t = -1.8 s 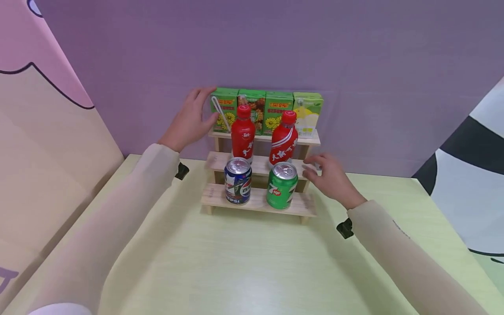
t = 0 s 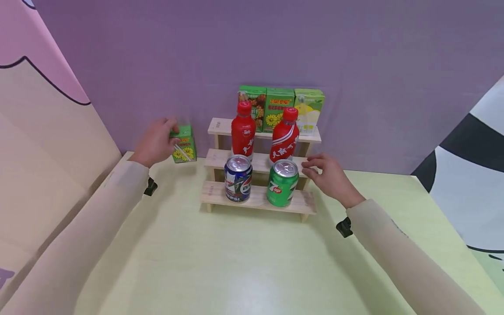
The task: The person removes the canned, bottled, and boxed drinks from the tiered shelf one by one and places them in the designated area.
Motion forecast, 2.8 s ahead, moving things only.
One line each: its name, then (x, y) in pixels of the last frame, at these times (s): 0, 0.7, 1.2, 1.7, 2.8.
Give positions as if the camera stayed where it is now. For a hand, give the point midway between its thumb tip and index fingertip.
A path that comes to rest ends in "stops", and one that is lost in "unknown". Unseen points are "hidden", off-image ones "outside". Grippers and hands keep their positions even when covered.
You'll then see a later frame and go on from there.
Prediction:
green chrysanthemum tea carton with white straw: (184, 144) (194, 157) stops
left hand: (191, 138) (202, 151) (205, 152) (211, 132) (255, 103)

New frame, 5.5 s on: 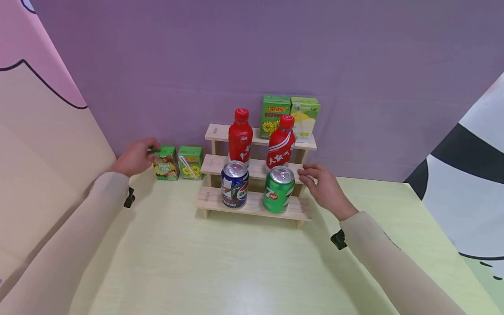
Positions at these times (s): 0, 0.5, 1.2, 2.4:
left hand: (172, 154) (177, 152) (182, 149) (240, 104)

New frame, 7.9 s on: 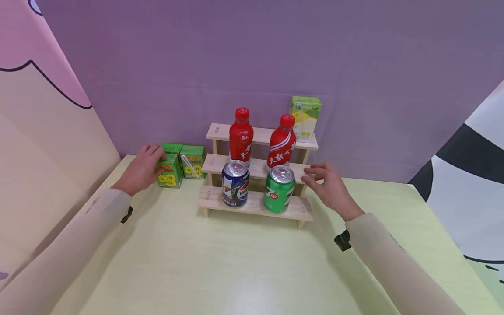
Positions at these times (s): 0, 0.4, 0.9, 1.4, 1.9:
left hand: (178, 166) (179, 166) (190, 152) (218, 134) (260, 116)

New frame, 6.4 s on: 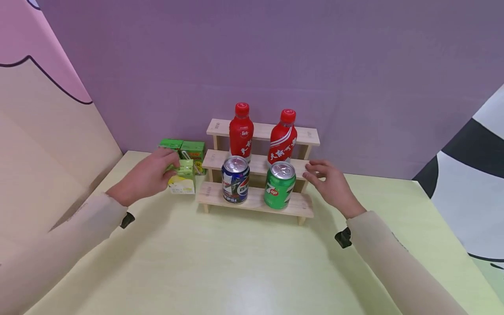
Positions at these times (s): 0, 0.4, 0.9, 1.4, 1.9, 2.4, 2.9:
pale green and yellow drink carton: (182, 177) (187, 180) (191, 173) stops
left hand: (188, 171) (196, 174) (202, 166) (203, 163) (206, 154) (242, 127) (253, 126)

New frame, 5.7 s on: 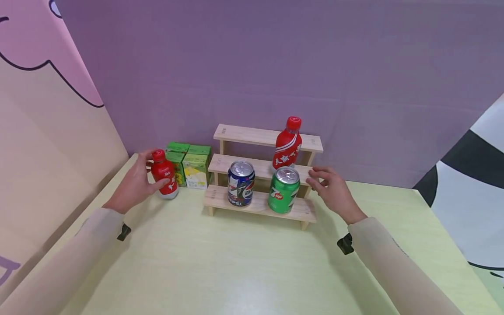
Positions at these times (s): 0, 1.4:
left hand: (176, 165) (266, 140)

